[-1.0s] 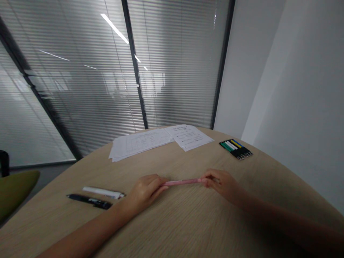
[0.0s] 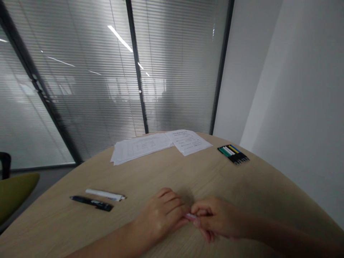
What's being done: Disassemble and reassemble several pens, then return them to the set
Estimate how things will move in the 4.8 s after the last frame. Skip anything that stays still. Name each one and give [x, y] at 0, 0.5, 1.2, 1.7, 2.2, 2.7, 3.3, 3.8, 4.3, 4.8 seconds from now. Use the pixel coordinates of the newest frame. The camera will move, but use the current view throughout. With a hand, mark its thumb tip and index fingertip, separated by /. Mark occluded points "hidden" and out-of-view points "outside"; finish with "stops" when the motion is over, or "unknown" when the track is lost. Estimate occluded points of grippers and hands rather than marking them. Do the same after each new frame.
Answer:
pink pen: [209, 226] [220, 171] [230, 173] [229, 173] [230, 175] [225, 182] [216, 169] [220, 173] [225, 164] [223, 155]
left hand: [189, 219]/[190, 211] [171, 193]/[168, 176] [170, 193]/[166, 177] [170, 193]/[166, 177] [171, 193]/[166, 176] [170, 192]/[166, 177] stops
right hand: [192, 221]/[195, 230] [214, 162]/[213, 158] [228, 144]/[236, 161] [228, 145]/[235, 161] [227, 146]/[235, 162] [210, 171]/[211, 171] [214, 169]/[214, 170] [232, 183]/[237, 184] [230, 170]/[233, 174] [227, 161]/[230, 165]

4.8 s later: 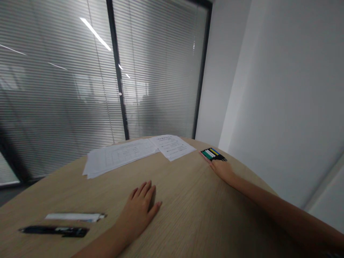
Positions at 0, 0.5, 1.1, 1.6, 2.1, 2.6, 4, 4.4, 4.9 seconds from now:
white pen (main barrel): [76, 217] [76, 217] [76, 217] [76, 217] [76, 217] [85, 219] [164, 183] [162, 194] [157, 201]
left hand: [160, 202]/[155, 188] [159, 202]/[154, 188] [158, 202]/[154, 188] [150, 205]/[156, 195] [93, 216]/[110, 206] [100, 212]/[106, 215] [147, 184]/[147, 184] [144, 179]/[155, 177] [144, 182]/[149, 186]
right hand: [210, 164]/[213, 168] [210, 162]/[215, 165] [212, 168]/[217, 172] [183, 189]/[178, 183] [182, 191]/[177, 183] [182, 190]/[177, 183] [184, 187]/[182, 187] [182, 198]/[183, 198] [178, 219]/[180, 211]

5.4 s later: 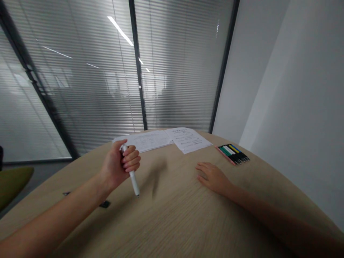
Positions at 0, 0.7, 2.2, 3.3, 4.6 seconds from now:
white pen (main barrel): [131, 171] [134, 178] [134, 177] [135, 180] [167, 179]
left hand: [132, 144]/[121, 156] [132, 140]/[128, 159] [133, 141]/[128, 159] [140, 153]/[127, 161] [165, 173]/[163, 172]
right hand: [199, 177]/[196, 169] [199, 177]/[196, 169] [199, 176]/[196, 169] [198, 174]/[196, 170] [187, 192]/[189, 196]

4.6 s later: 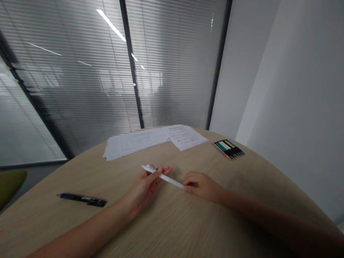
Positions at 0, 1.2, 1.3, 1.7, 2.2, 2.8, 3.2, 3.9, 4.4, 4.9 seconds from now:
white pen (main barrel): [162, 176] [173, 175] [174, 176] [177, 177] [174, 174] [172, 173] stops
left hand: [161, 171]/[159, 169] [163, 182]/[165, 179] [164, 184]/[167, 181] [167, 183]/[167, 185] [163, 172]/[163, 176] [161, 172]/[163, 169] [160, 171]/[161, 169] [162, 172]/[160, 172] stops
right hand: [183, 188]/[185, 192] [193, 164]/[199, 177] [194, 164]/[199, 177] [198, 165]/[201, 174] [194, 169]/[195, 176] [193, 173]/[193, 173] [192, 174]/[192, 173] [191, 172]/[191, 170] [193, 169]/[195, 175] [193, 168]/[195, 178]

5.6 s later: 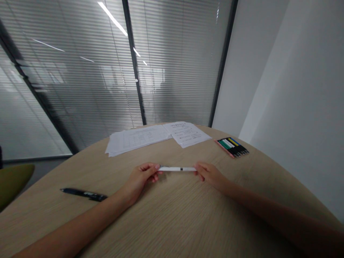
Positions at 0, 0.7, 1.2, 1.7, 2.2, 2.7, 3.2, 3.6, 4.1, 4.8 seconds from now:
white pen (main barrel): [171, 169] [161, 162] [153, 159] [153, 158] [160, 164] [163, 165] [155, 169] [165, 178] [166, 171] [160, 163]
white pen tip section: [189, 169] [193, 162] [196, 157] [196, 160] [197, 163] [193, 165] [192, 170] [195, 171] [199, 165] [192, 165]
black ink refill: hidden [180, 162] [174, 156] [174, 154] [181, 165] [183, 169] [184, 172] stops
left hand: [162, 168]/[161, 170] [153, 162]/[153, 165] [145, 160]/[144, 162] [145, 159]/[143, 162] [151, 161]/[151, 163] [154, 162]/[154, 165] [148, 160]/[148, 165] [160, 167]/[158, 174] [161, 170]/[160, 169] [152, 163]/[152, 161]
right hand: [194, 167]/[193, 173] [196, 165]/[196, 164] [199, 161]/[199, 161] unknown

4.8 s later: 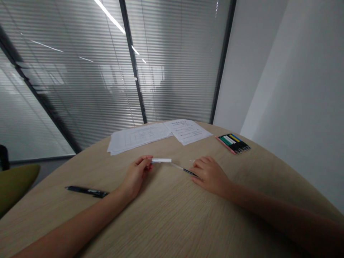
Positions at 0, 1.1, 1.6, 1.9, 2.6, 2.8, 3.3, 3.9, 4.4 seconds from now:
white pen (main barrel): [161, 161] [160, 162] [161, 165] [173, 178] [161, 161] [163, 164] [168, 170] [173, 175] [172, 173]
white pen tip section: [193, 161] hidden [200, 174] [200, 170] [201, 162] [200, 162] [196, 166] [189, 173] [192, 171]
black ink refill: [185, 170] [184, 169] [184, 172] [188, 176] [177, 156] [180, 161] [184, 167] hidden hidden
left hand: [153, 160]/[153, 159] [152, 159]/[151, 158] [161, 164]/[157, 162] [169, 180]/[165, 179] [161, 165]/[158, 162] [163, 168]/[161, 164] [166, 172]/[165, 169] [168, 179]/[172, 176] [167, 177]/[170, 175]
right hand: [192, 175]/[191, 172] [194, 171]/[195, 175] [193, 175]/[196, 177] [193, 176]/[196, 177] [202, 165]/[196, 159] [202, 163]/[197, 155] [197, 167]/[192, 164] [195, 174]/[190, 175] [194, 175]/[189, 169]

